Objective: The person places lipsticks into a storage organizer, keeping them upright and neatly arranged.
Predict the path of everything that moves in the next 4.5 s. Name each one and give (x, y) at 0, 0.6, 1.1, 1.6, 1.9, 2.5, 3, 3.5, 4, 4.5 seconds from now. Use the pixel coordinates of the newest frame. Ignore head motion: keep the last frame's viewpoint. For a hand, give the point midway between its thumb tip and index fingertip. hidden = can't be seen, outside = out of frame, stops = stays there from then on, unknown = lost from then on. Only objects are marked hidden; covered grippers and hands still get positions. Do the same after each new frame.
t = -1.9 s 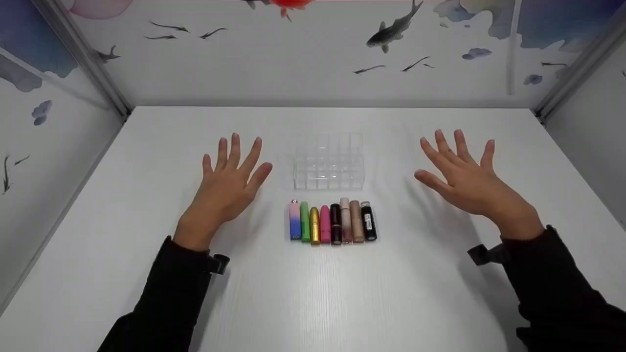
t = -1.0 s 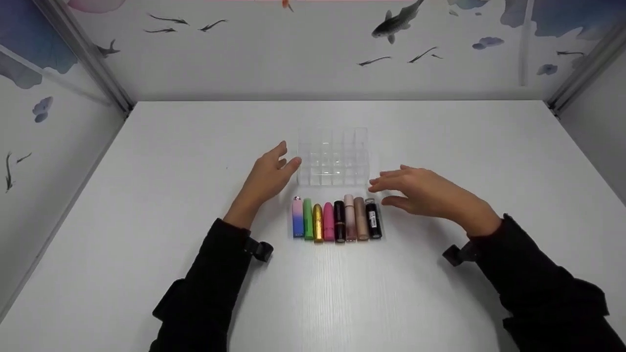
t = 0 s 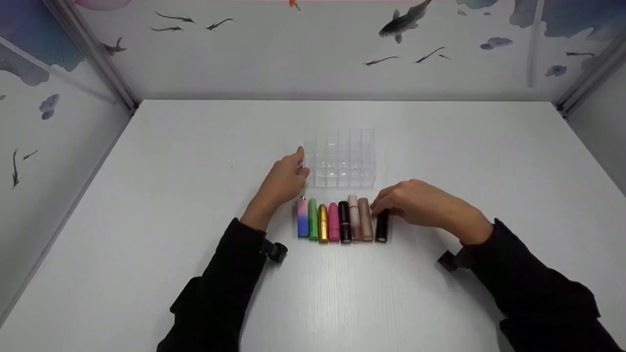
black lipstick with silver tip: (382, 223) (384, 223) (393, 199) (387, 170) (387, 165) (355, 147) (346, 151) (344, 143) (345, 146) (350, 149)
left hand: (311, 160) (310, 161) (310, 161) (310, 159) (313, 154) (345, 142) (341, 157) (337, 150) (344, 163) (354, 171)
right hand: (384, 216) (387, 216) (403, 197) (399, 172) (399, 168) (369, 153) (361, 154) (360, 144) (362, 135) (362, 135)

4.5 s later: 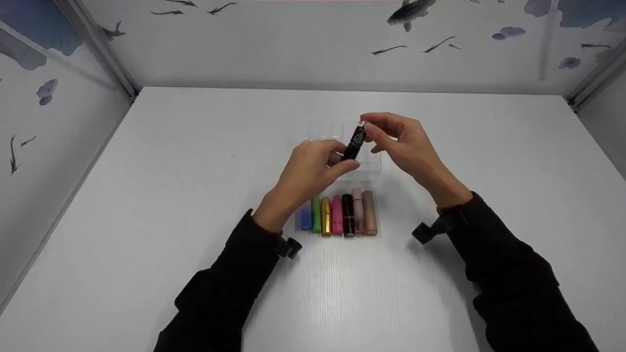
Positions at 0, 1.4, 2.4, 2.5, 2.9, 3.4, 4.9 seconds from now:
black lipstick with silver tip: (356, 141) (365, 137) (374, 137) stops
left hand: (359, 163) (352, 162) (323, 153) stops
right hand: (368, 126) (372, 124) (379, 127) (378, 129) (378, 131) (384, 127) (382, 176)

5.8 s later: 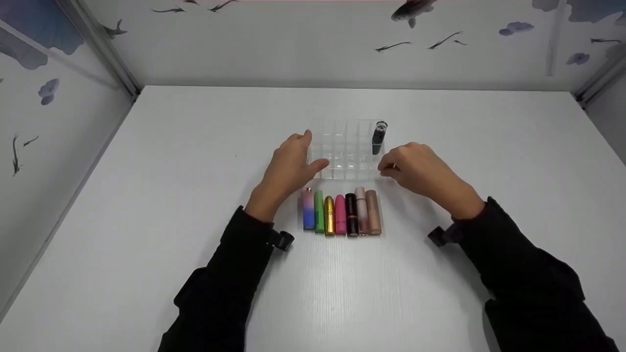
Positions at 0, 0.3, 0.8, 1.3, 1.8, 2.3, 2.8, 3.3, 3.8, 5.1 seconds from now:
pink and blue gradient lipstick: (308, 209) (308, 209) (308, 209) (308, 211) (307, 211) (324, 179) (343, 140) (348, 144) (351, 144) (349, 149)
left hand: (324, 150) (314, 157) (312, 194) (315, 199) (314, 197) (330, 163) (334, 134) (338, 137) (340, 136) (345, 146)
right hand: (385, 173) (386, 174) (385, 174) (385, 175) (385, 175) (385, 174) (384, 175) (380, 159) (372, 162) (369, 171)

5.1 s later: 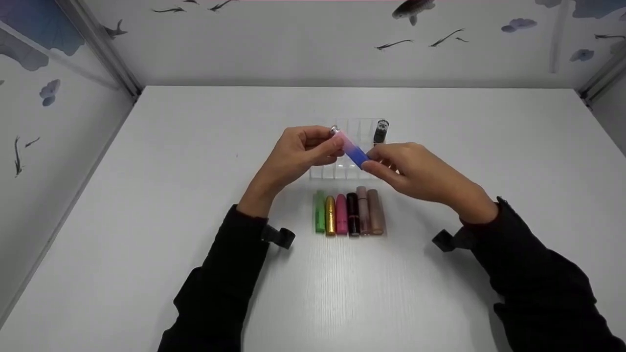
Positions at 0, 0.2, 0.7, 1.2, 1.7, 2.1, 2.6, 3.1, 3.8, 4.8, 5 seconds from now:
pink and blue gradient lipstick: (350, 148) (350, 149) (349, 154) (352, 160) (352, 160) (350, 157) (341, 144) (328, 131) (319, 130) (318, 137) (318, 137)
left hand: (346, 145) (347, 146) (352, 148) (359, 151) (361, 152) (358, 146) (349, 133) (334, 122) (326, 122) (322, 129) (324, 129)
right hand: (371, 170) (369, 173) (363, 182) (360, 190) (359, 191) (363, 185) (385, 171) stops

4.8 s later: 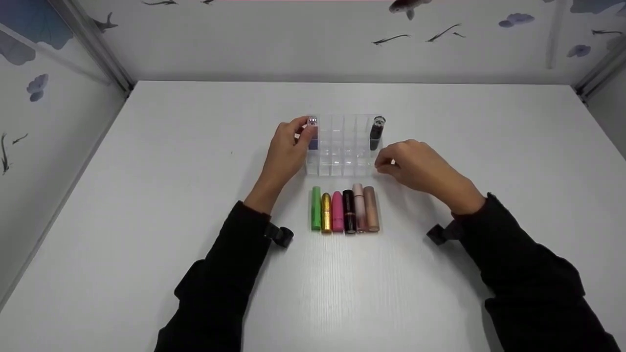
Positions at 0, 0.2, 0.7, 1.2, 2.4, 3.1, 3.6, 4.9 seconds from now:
beige lipstick: (371, 208) (371, 208) (371, 208) (371, 208) (371, 208) (371, 210) (374, 211) (376, 197)
left hand: (317, 125) (319, 126) (322, 137) (323, 149) (325, 152) (326, 154) (327, 155) (327, 159)

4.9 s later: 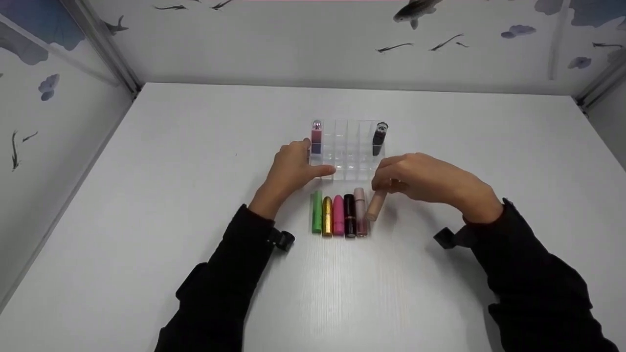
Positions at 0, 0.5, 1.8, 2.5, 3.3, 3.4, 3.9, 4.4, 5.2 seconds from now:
beige lipstick: (378, 201) (366, 164) (358, 158) (357, 154) (358, 155) (358, 155) (361, 157) (364, 158) (368, 166)
left hand: (330, 164) (320, 134) (347, 170) (346, 166) (346, 171) (346, 172) (351, 179) (358, 184) (366, 196)
right hand: (385, 194) (385, 162) (378, 158) (380, 156) (380, 153) (381, 154) (378, 152) (380, 148) (376, 151)

